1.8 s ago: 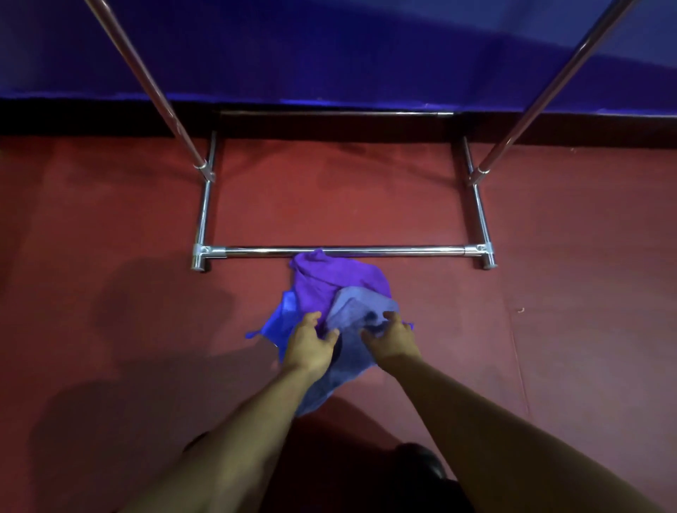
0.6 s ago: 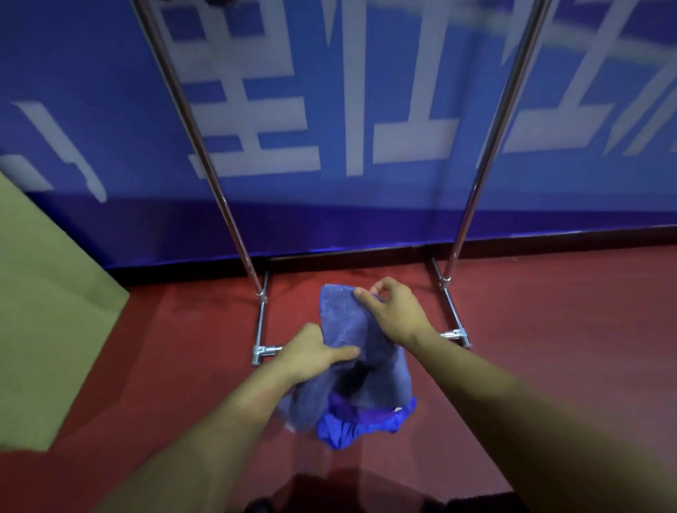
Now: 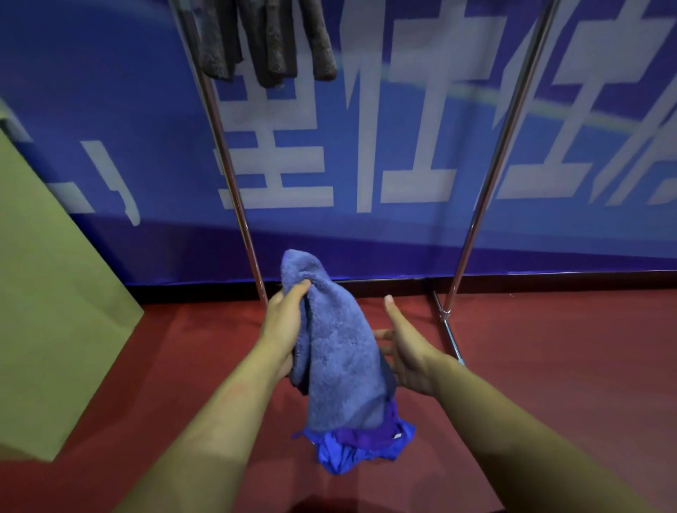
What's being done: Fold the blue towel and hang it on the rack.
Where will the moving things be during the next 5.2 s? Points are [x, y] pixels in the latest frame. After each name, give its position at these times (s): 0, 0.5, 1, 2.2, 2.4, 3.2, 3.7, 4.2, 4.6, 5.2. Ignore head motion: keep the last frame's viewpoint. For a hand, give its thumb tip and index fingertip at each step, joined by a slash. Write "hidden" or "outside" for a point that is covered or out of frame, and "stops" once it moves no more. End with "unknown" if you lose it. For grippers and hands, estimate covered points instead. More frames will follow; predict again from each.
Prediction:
fluffy gray-blue towel: [336, 344] [314, 326] [318, 360] [349, 333] [353, 327] [358, 304] [361, 319] [359, 311] [358, 317] [356, 306]
left hand: [310, 282]/[320, 289] [303, 276]/[313, 296] [318, 292]/[315, 328] [291, 303]/[294, 321] [287, 309]/[293, 306] [274, 274]/[277, 280] [284, 289]/[283, 276] [282, 288]/[278, 268] [282, 280]/[279, 280] [280, 285]/[274, 277]
right hand: [385, 295]/[357, 342] [342, 331]/[347, 343] [355, 329]/[348, 346] [415, 299]/[407, 312] [417, 305]/[411, 306] [435, 272]/[432, 276] [440, 274]/[434, 281] [431, 295]/[433, 274] [431, 282]/[429, 289] [429, 283]/[432, 272]

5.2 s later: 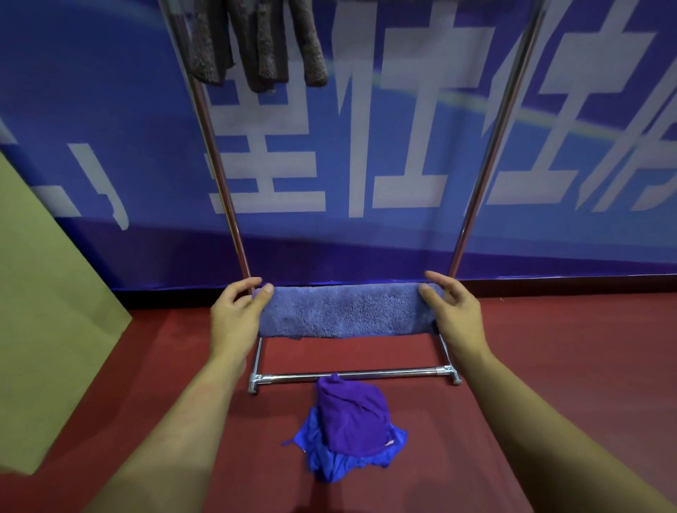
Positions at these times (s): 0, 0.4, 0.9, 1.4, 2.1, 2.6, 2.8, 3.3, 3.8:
fluffy gray-blue towel: [347, 311] [348, 305] [344, 317] [302, 384] [332, 363] [343, 339] [340, 342] [327, 340] [346, 330]
left hand: [270, 290]/[264, 282] [275, 299]/[264, 280] [282, 293]/[272, 280] [336, 327]/[338, 310] [296, 289]/[278, 302] [334, 310]/[339, 321] [336, 310]/[339, 313] [323, 295]/[335, 299] [329, 292]/[326, 294]
right hand: [420, 288]/[423, 277] [418, 293]/[433, 275] [409, 318]/[421, 298] [347, 358]/[348, 329] [338, 344]/[339, 339] [349, 325]/[354, 305] [349, 316]/[368, 289] [333, 337]/[348, 307] [354, 315]/[364, 297]

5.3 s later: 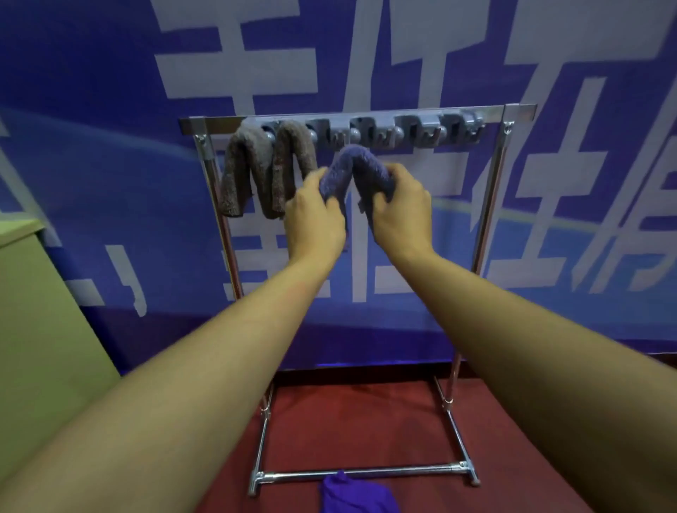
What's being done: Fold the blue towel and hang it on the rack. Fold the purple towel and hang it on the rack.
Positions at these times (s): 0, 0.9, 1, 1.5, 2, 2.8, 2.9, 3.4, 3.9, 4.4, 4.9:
fluffy gray-blue towel: [355, 169] [340, 160] [341, 162] hidden hidden hidden hidden [342, 207] stops
purple towel: [358, 497] [358, 497] [358, 497] [358, 497] [358, 505] [361, 470] [358, 462] [329, 483] [331, 468] [345, 494] [348, 468]
left hand: [327, 192]/[328, 167] [328, 199]/[330, 191] [330, 207]/[327, 203] [340, 419]/[338, 420] [344, 511]/outside [356, 462]/[338, 453] [353, 474]/[331, 441] [272, 414]/[276, 413] [272, 426]/[283, 431] [284, 451]/[262, 429] [264, 446]/[256, 433]
right hand: [382, 192]/[375, 174] [355, 186]/[356, 189] [362, 198]/[366, 190] [373, 434]/[377, 428] [375, 510]/[396, 503] [370, 442]/[375, 449] [371, 434]/[376, 436] [393, 429]/[381, 428] [398, 385]/[363, 410] [403, 407]/[412, 425] [421, 405]/[408, 394]

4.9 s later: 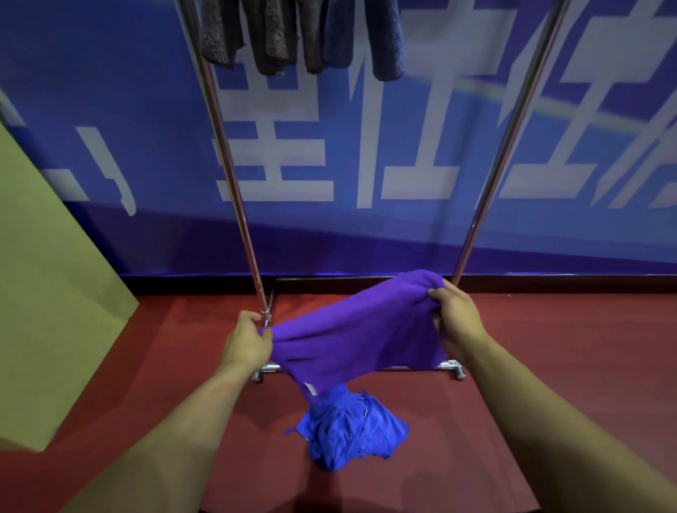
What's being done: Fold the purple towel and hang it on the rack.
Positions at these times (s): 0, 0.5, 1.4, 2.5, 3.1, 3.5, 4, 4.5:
purple towel: [358, 334] [352, 321] [367, 322] [364, 301] [371, 309] [368, 313] [361, 317] [362, 306]
left hand: [266, 331]/[257, 320] [247, 317]/[241, 302] [280, 318]/[265, 312] [264, 286]/[258, 268] [280, 315]/[274, 305] [283, 315]/[287, 305] [267, 292]/[265, 287] [265, 283]/[264, 283]
right hand: [428, 297]/[415, 285] [421, 294]/[408, 292] [441, 284]/[433, 290] [446, 279]/[449, 273] [440, 289]/[454, 267] [439, 290]/[455, 275] [440, 295]/[441, 291] [438, 296]/[436, 285]

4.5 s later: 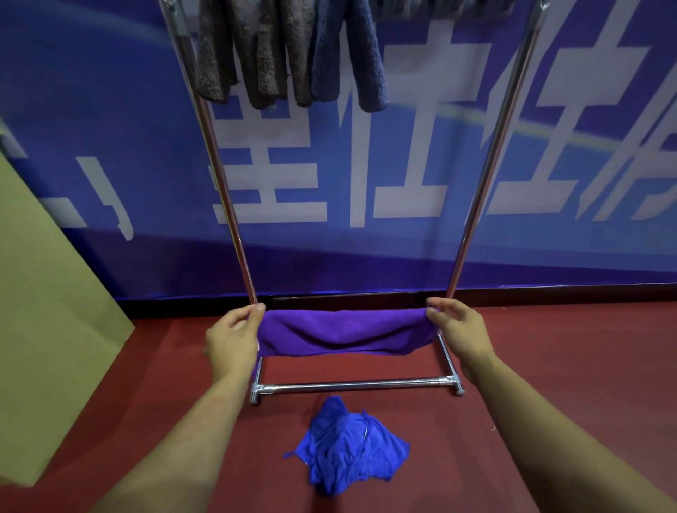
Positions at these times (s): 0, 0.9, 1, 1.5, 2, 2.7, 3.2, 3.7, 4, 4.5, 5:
purple towel: [347, 331] [350, 321] [350, 322] [356, 329] [332, 377] [329, 383] [334, 376] [353, 348] [352, 339] [337, 331] [354, 324]
left hand: [261, 305]/[260, 305] [262, 311]/[250, 301] [262, 309]/[245, 300] [286, 306]/[275, 298] [359, 343]/[361, 331] [309, 306]/[306, 296] [302, 335]/[300, 330] [308, 309]/[323, 315] [353, 309]/[340, 293] [324, 286]/[327, 288] [341, 300]/[355, 308]
right hand: [430, 313]/[427, 302] [432, 303]/[443, 286] [433, 303]/[445, 289] [430, 324]/[451, 319] [388, 370]/[386, 349] [335, 373]/[329, 364] [335, 343]/[329, 331] [353, 304]/[358, 279] [358, 293]/[366, 275] [374, 282]/[363, 293] [349, 304]/[346, 305]

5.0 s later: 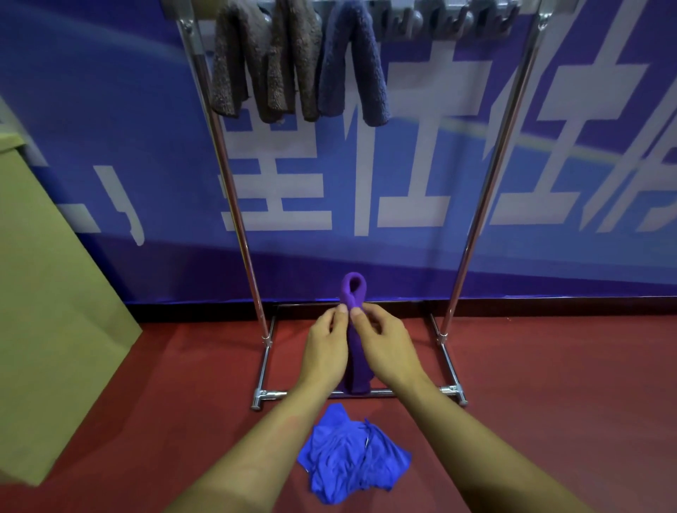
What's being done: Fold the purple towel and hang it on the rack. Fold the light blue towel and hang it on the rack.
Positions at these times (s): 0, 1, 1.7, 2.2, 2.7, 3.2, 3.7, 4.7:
purple towel: [355, 330] [396, 186] [409, 8] [397, 69] [400, 85] hidden hidden hidden
bright blue towel: [351, 455] [351, 455] [351, 455] [351, 455] [351, 455] [351, 455] [350, 409] [347, 355]
left hand: [343, 306]/[357, 314] [379, 206]/[385, 199] [364, 27]/[375, 4] [379, 110]/[384, 105] [355, 237]/[346, 231] [335, 385]/[328, 381] [350, 443]/[337, 435] [340, 395]/[342, 387]
right hand: [351, 310]/[347, 311] [419, 205]/[411, 185] [450, 51]/[430, 31] [423, 96]/[409, 84] [400, 236]/[407, 232] [359, 393]/[368, 383] [371, 454]/[389, 442] [360, 382]/[370, 387]

